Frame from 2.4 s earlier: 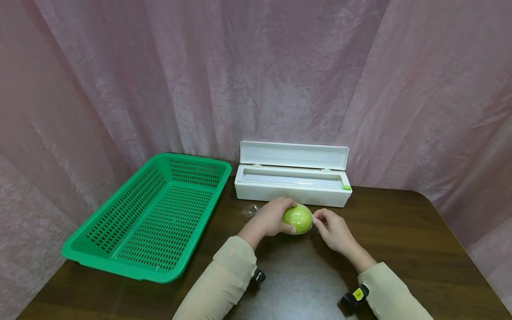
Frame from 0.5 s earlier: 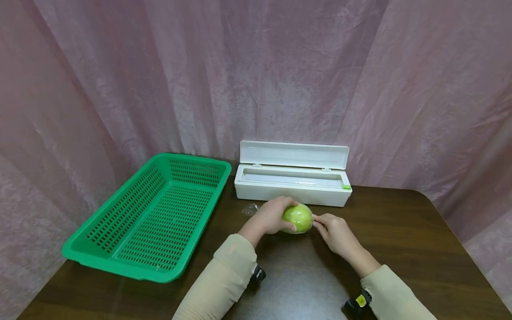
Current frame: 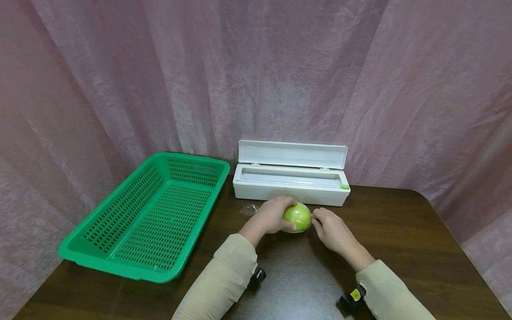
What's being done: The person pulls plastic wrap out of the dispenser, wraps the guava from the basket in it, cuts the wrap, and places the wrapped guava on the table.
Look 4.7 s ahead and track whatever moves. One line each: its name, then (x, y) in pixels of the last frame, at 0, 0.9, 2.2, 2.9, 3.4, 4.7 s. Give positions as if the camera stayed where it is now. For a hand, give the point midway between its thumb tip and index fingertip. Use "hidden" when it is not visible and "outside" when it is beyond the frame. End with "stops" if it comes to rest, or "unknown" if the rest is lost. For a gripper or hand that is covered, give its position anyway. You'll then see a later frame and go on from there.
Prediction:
left hand: (294, 215) (286, 207) (267, 213) stops
right hand: (309, 222) (293, 217) (288, 215) (289, 215) unknown

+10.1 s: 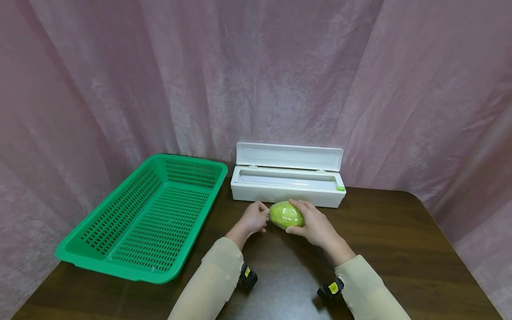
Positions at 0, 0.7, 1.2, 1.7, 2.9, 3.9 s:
green guava in plastic wrap: (286, 216) (286, 217) (286, 218) (286, 220) (293, 221) (294, 226)
left hand: (266, 211) (266, 215) (268, 212) (267, 221) (282, 222) (283, 225)
right hand: (285, 214) (285, 216) (282, 217) (279, 215) (293, 215) (293, 222)

